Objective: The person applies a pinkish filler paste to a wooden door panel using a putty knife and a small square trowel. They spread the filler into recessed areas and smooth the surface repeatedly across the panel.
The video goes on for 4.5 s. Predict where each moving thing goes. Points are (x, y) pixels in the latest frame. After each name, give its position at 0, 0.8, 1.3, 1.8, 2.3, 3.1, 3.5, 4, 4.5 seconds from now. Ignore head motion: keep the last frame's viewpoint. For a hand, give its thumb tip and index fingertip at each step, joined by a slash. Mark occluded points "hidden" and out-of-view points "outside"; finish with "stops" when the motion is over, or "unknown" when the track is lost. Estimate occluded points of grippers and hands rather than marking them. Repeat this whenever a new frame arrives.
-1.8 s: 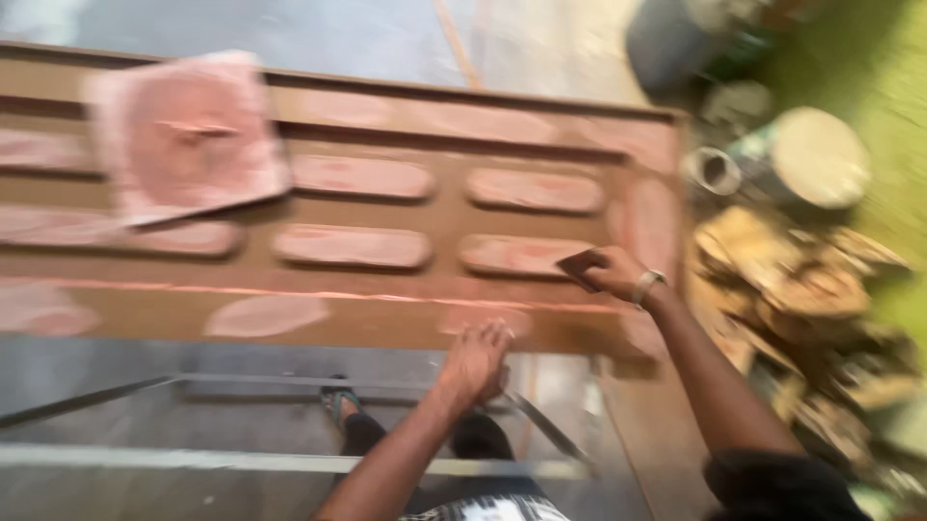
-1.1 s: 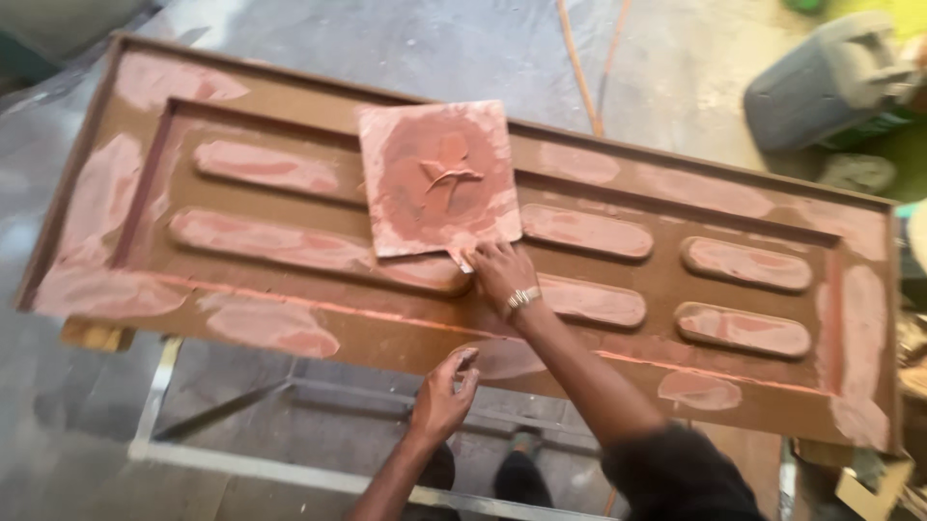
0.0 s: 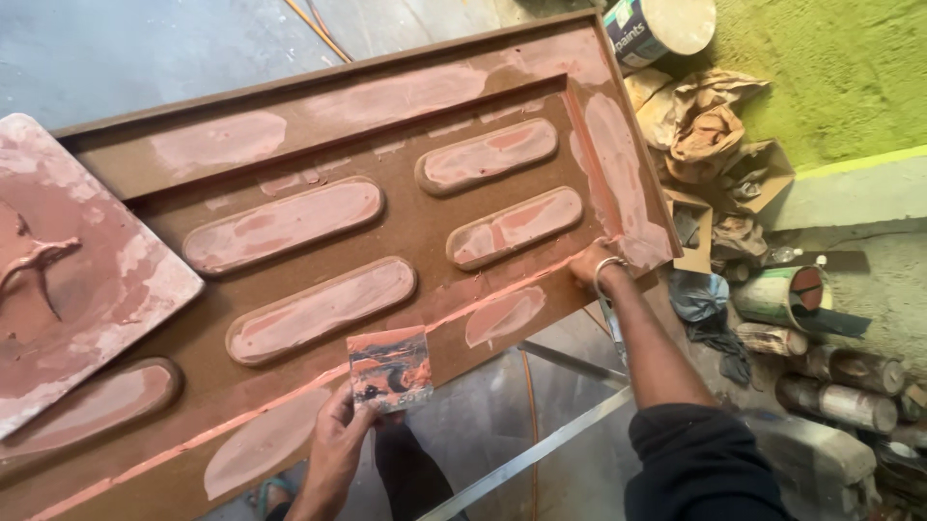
square metal putty scraper: (390, 369) (137, 491) outside outside outside outside outside outside outside
left hand: (374, 405)/(385, 390) (87, 494)/(124, 466) outside outside unknown
right hand: (572, 265)/(574, 262) (314, 420)/(317, 363) outside unknown

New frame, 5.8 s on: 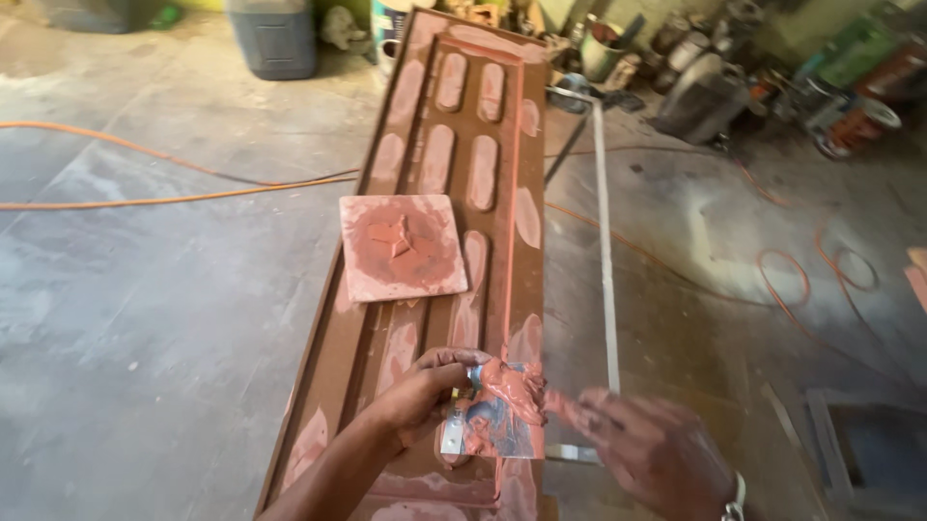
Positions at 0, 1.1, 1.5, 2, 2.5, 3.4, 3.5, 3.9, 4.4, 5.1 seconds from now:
square metal putty scraper: (494, 411) outside outside (510, 438) (362, 313) (433, 352) (445, 355) (496, 448) (553, 498) (464, 444)
left hand: (476, 373)/(491, 366) (574, 475)/(588, 468) outside/(612, 519) (484, 398)/(498, 399) (330, 302)/(341, 294) (397, 329)/(413, 329) (411, 333)/(432, 332) (465, 400)/(490, 400) (516, 457)/(534, 458) (440, 422)/(455, 411)
right hand: (598, 442)/(566, 402) outside/(689, 520) outside/(652, 469) (525, 487)/(500, 434) (445, 338)/(428, 297) (444, 338)/(427, 272) (455, 365)/(436, 286) (550, 471)/(525, 384) outside/(597, 442) (554, 491)/(535, 415)

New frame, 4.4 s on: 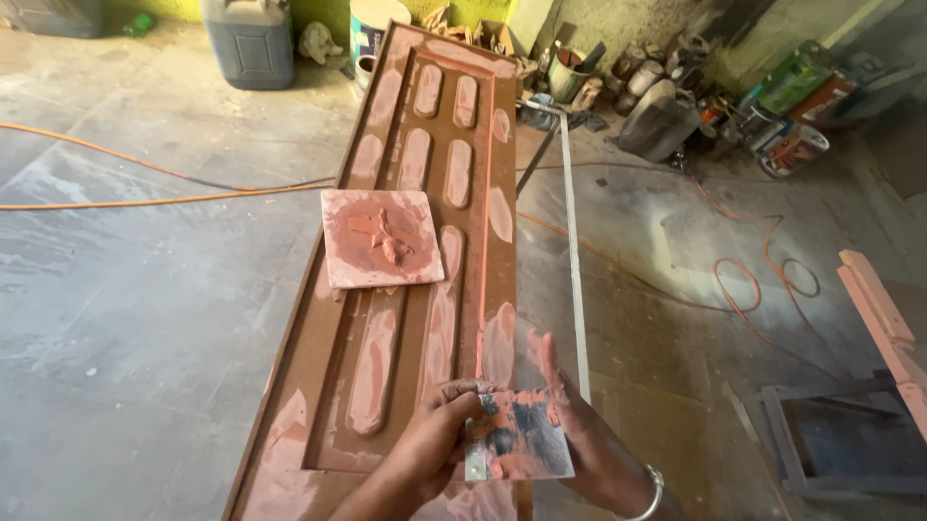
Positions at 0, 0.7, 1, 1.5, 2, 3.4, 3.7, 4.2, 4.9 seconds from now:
square metal putty scraper: (517, 436) (436, 402) (417, 367) (382, 347) (377, 403) outside outside (333, 414) (408, 367)
left hand: (484, 401)/(500, 403) (414, 383)/(428, 374) (387, 352)/(402, 342) (354, 332)/(364, 329) (352, 378)/(364, 381) outside (347, 458)/(371, 464) (341, 384)/(365, 386) (397, 336)/(409, 343)
right hand: (515, 476)/(550, 359) (520, 446)/(502, 377) (494, 308)/(482, 281) (492, 379)/(491, 360) (478, 475)/(471, 438) outside outside/(400, 484) (349, 513)/(376, 450) (471, 429)/(479, 406)

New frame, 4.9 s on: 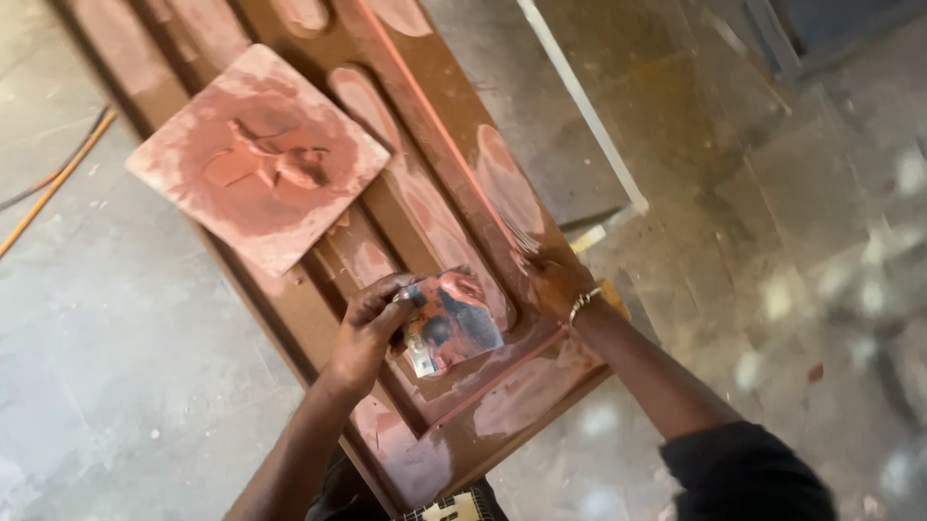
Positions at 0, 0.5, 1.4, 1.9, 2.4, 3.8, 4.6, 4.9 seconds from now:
square metal putty scraper: (449, 321) (386, 357) (448, 443) (402, 340) (450, 377) (405, 402) (383, 349) (418, 371)
left hand: (408, 300)/(426, 293) (348, 326)/(370, 324) (446, 394)/(467, 390) (386, 308)/(410, 305) (448, 342)/(469, 335) (417, 356)/(441, 358) (393, 309)/(411, 315) (419, 328)/(437, 333)
right hand: (531, 286)/(521, 256) (559, 353)/(560, 323) (493, 503)/(498, 440) (486, 327)/(485, 279) (521, 446)/(530, 382) (439, 459)/(454, 423) outside (458, 448)/(479, 434)

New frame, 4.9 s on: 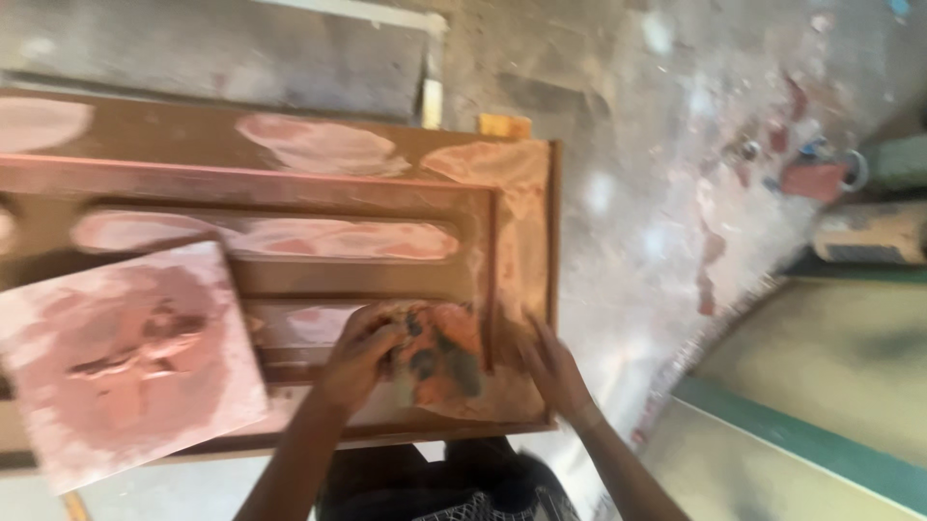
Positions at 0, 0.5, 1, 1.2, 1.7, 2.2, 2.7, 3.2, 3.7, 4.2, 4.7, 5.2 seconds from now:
square metal putty scraper: (437, 355) (321, 320) (224, 308) (234, 312) (262, 300) (322, 319) (312, 306) (318, 313) (293, 327) (306, 330) (292, 328) (256, 370)
left hand: (402, 329)/(418, 315) (277, 294)/(291, 287) (176, 284)/(205, 267) (191, 284)/(221, 270) (218, 278)/(239, 270) (298, 285)/(318, 270) (281, 272)/(298, 258) (285, 283)/(293, 276) (255, 298)/(278, 284) (270, 304)/(293, 292) (264, 302)/(284, 284) (212, 342)/(238, 320)
right hand: (528, 350)/(531, 324) (463, 204)/(496, 195) (456, 213)/(466, 201) (477, 188)/(471, 192) (457, 196)/(490, 182) (394, 317)/(378, 268) (449, 210)/(485, 198) (406, 240)/(408, 215) (471, 227)/(468, 194) (469, 267)/(490, 238) (424, 352)/(426, 344) (465, 178)/(466, 181)

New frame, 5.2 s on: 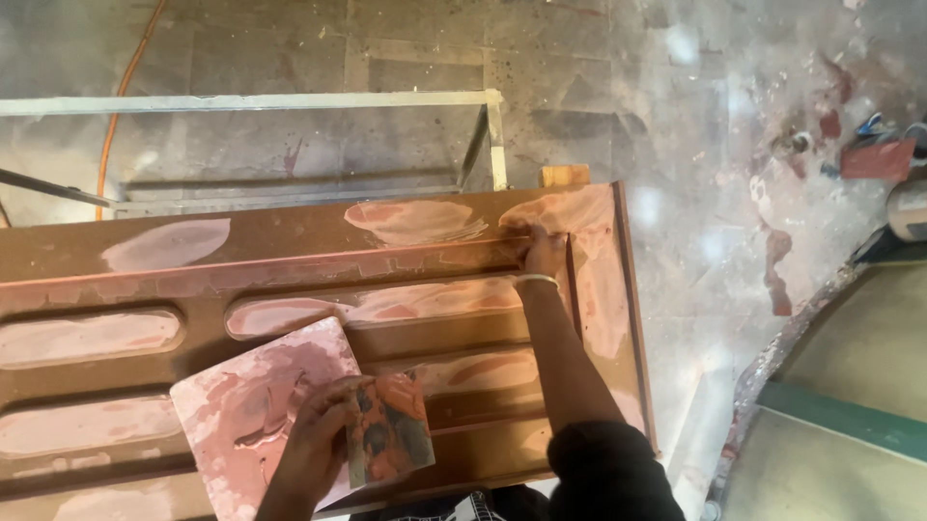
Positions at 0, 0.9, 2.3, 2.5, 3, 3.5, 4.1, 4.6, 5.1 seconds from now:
square metal putty scraper: (388, 428) (430, 421) outside outside outside outside outside outside outside
left hand: (350, 407)/(367, 385) (395, 398)/(400, 400) outside outside outside outside outside outside outside
right hand: (535, 225)/(536, 227) (547, 332)/(532, 318) (253, 259)/(269, 251) (162, 269)/(192, 252) outside outside outside outside outside

